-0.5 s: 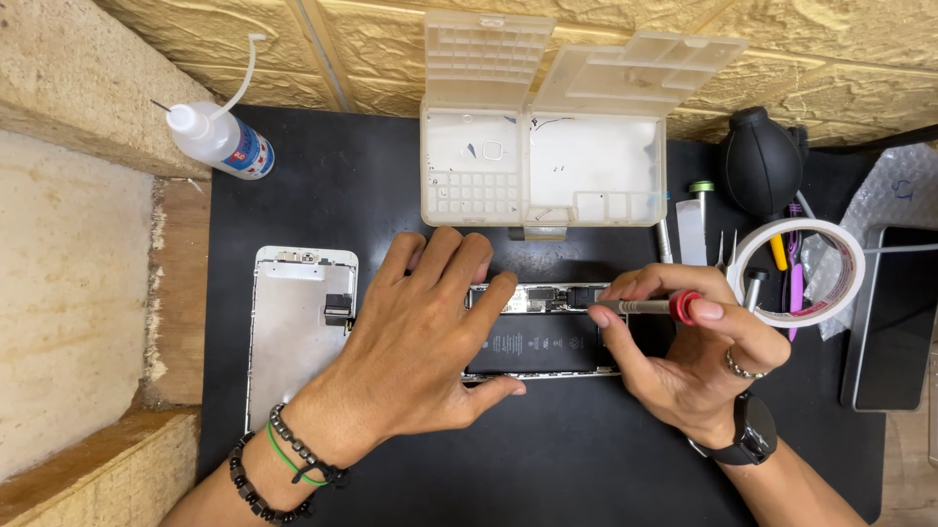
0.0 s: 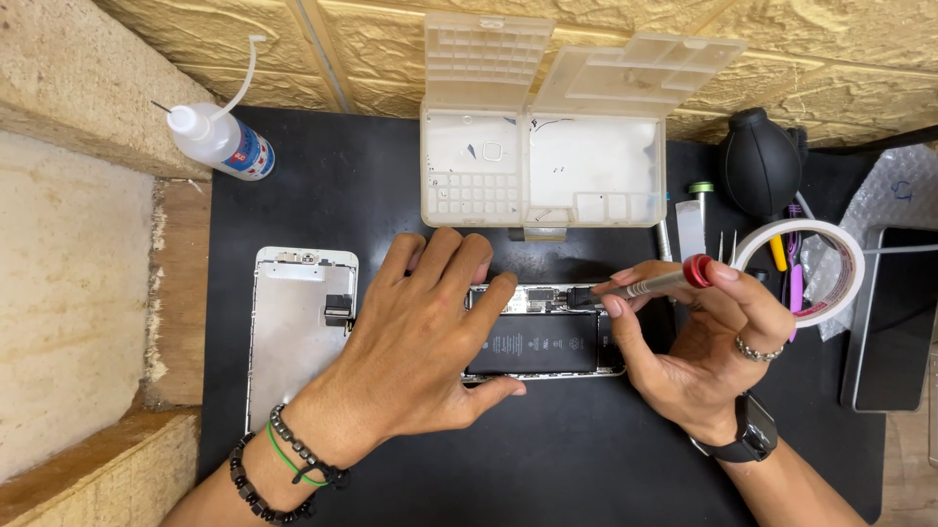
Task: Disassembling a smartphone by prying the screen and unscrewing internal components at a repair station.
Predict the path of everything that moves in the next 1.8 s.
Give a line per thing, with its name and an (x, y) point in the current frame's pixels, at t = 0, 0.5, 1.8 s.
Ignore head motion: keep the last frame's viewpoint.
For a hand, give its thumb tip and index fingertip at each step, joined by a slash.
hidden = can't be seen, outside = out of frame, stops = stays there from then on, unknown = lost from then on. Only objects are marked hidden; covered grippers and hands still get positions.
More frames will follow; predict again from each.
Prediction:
silver precision screwdriver with red cap: (655, 284) (686, 251) (721, 236)
left hand: (526, 396)/(496, 287) (540, 402)/(513, 277) (598, 403)/(575, 259)
right hand: (610, 294)/(709, 276) (638, 261)/(761, 240) (671, 230)/(815, 225)

